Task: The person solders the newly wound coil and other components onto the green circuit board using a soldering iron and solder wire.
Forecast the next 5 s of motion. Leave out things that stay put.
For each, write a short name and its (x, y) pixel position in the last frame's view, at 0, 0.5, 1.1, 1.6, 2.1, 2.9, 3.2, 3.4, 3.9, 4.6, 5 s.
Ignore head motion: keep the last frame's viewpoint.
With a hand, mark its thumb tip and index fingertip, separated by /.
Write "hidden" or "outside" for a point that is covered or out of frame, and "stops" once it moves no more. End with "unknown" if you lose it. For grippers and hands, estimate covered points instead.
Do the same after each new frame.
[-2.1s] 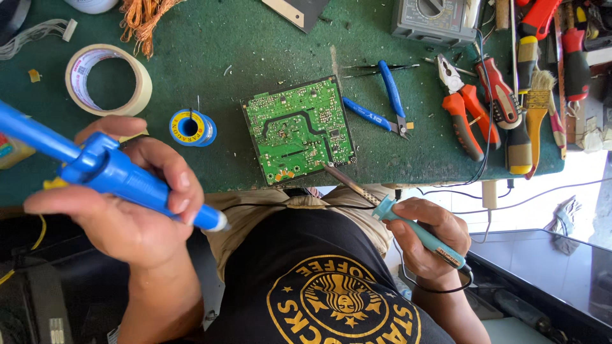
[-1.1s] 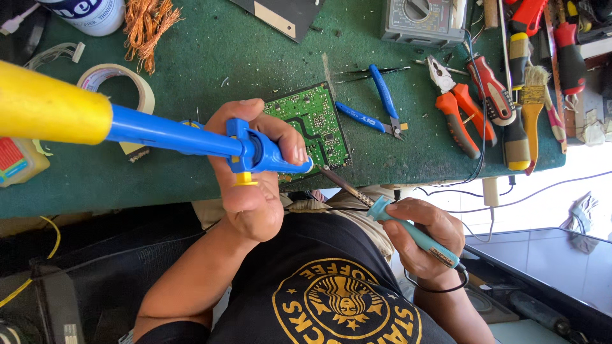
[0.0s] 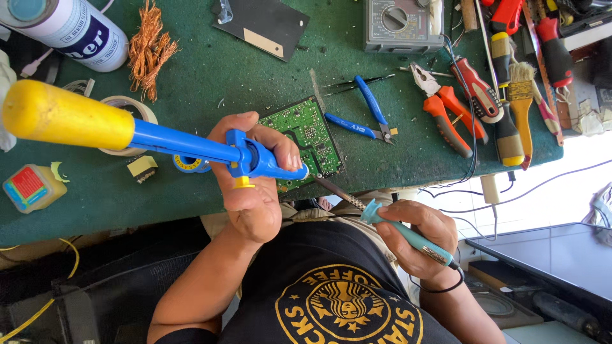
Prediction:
blue and yellow desoldering pump: (241, 156) (246, 156) (199, 181) (361, 257) (350, 251) (363, 251) (238, 157) (216, 131) (210, 87) stops
teal soldering iron: (375, 213) (375, 213) (419, 193) (415, 239) (483, 216) (411, 220) (559, 180) (548, 178) outside outside hidden
left hand: (231, 197)/(253, 122) (247, 179)/(258, 124) (214, 229)/(221, 147) (373, 312)/(354, 237) (367, 291)/(347, 240) (372, 311)/(353, 232) (255, 201)/(231, 146) (222, 175)/(181, 121) (259, 168)/(254, 150) (287, 191)/(284, 172) (300, 198)/(287, 180)
right hand: (383, 224)/(386, 215) (382, 225)/(385, 214) (444, 209)/(445, 203) (465, 277)/(443, 245) (518, 259)/(509, 229) (454, 261)/(448, 227) (594, 220)/(577, 192) (574, 196)/(568, 183) outside outside outside

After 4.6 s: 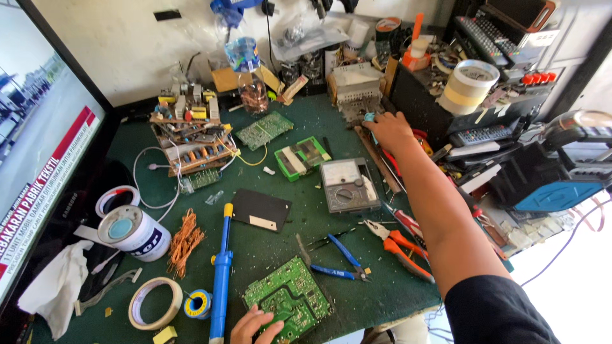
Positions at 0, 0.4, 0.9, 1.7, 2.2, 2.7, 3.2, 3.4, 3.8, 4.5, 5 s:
green circuit board: (288, 300) (288, 300) (288, 300) (301, 339) outside outside outside outside (302, 338) (304, 336) (270, 307)
small beige coil component: hidden hidden hidden outside outside outside outside outside outside outside (370, 320)
left hand: (289, 341)/(285, 320) (293, 337)/(281, 321) outside/(277, 271) outside/(300, 316) outside outside/(318, 335) outside/(322, 339) outside/(313, 327) outside/(285, 315) outside/(266, 311) (292, 342)/(238, 294)
right hand: (387, 134)/(364, 121) (374, 143)/(367, 137) (336, 329)/(332, 322) outside/(319, 337) outside outside outside outside outside/(327, 340) outside/(348, 343) (374, 331)/(378, 309)

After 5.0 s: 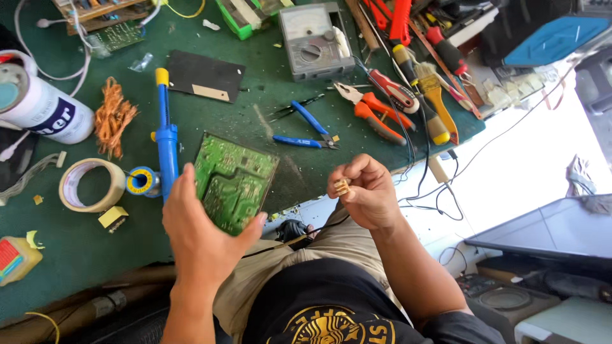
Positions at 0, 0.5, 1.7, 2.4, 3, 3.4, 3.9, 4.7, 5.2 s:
green circuit board: (232, 183) (233, 173) (233, 173) (233, 173) (233, 173) (230, 177) (268, 123) (258, 172) (251, 206)
small beige coil component: (341, 187) (315, 213) (301, 228) (296, 228) (186, 221) (104, 236) (85, 220) (91, 227) (91, 227)
left hand: (259, 214)/(188, 169) (291, 222)/(288, 208) (299, 237)/(293, 224) (293, 241)/(284, 219) (192, 225)/(174, 217) (112, 240)/(93, 236) (91, 231)/(74, 224) (190, 234)/(181, 218) (231, 219)/(226, 187)
right hand: (345, 197)/(350, 176) (318, 224)/(330, 205) (309, 237)/(322, 221) (305, 242)/(320, 220) (263, 222)/(273, 161) (249, 227)/(247, 145) (324, 134)/(238, 152) (320, 195)/(244, 176) (283, 279)/(284, 163)

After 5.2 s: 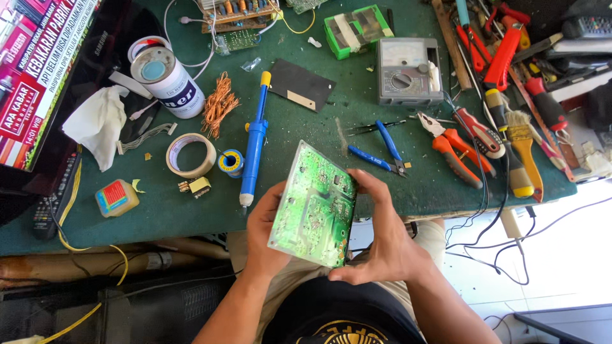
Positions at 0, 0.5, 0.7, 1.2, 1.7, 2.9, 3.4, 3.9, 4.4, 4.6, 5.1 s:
blue and yellow desoldering pump: (258, 128) (258, 128) (258, 128) (258, 128) (258, 128) (258, 128) (258, 128) (252, 128) (204, 164) (220, 238) (286, 268)
teal soldering iron: (461, 6) (461, 6) (461, 6) hidden hidden outside (518, 86) (523, 245) (432, 210) (422, 205) (430, 196)
green circuit board: (315, 205) (324, 224) (328, 237) (318, 250) (322, 218) (334, 198) (327, 199) (321, 197) stops
left hand: (297, 211)/(297, 183) (315, 227)/(309, 196) (326, 242)/(315, 212) (303, 255)/(304, 224) (273, 217)/(283, 202) (362, 250)/(322, 172) (317, 246)/(318, 172) (269, 163)/(244, 139) (218, 172)/(200, 141) (202, 272)/(232, 213) (308, 302)/(295, 250)
right hand: (334, 278)/(358, 173) (340, 303)/(367, 197) (337, 317)/(360, 215) (326, 334)/(368, 253) (323, 286)/(359, 201) outside unknown

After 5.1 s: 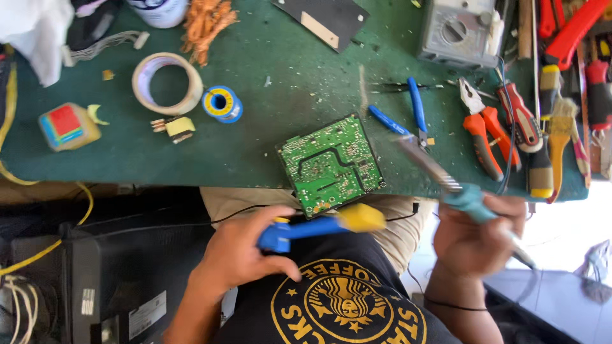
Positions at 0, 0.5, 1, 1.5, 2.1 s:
blue and yellow desoldering pump: (277, 236) (361, 253) (276, 200) (210, 138) (218, 101)
teal soldering iron: (468, 200) (405, 252) (466, 202) (397, 199) (392, 198)
left hand: (297, 273)/(287, 214) (370, 310)/(355, 224) (295, 227)/(277, 194) (243, 139)/(217, 118) (233, 115)/(211, 100)
right hand: (499, 224)/(489, 207) (439, 292)/(436, 259) (472, 219)/(487, 208) (408, 209)/(412, 205) (402, 208)/(405, 203)

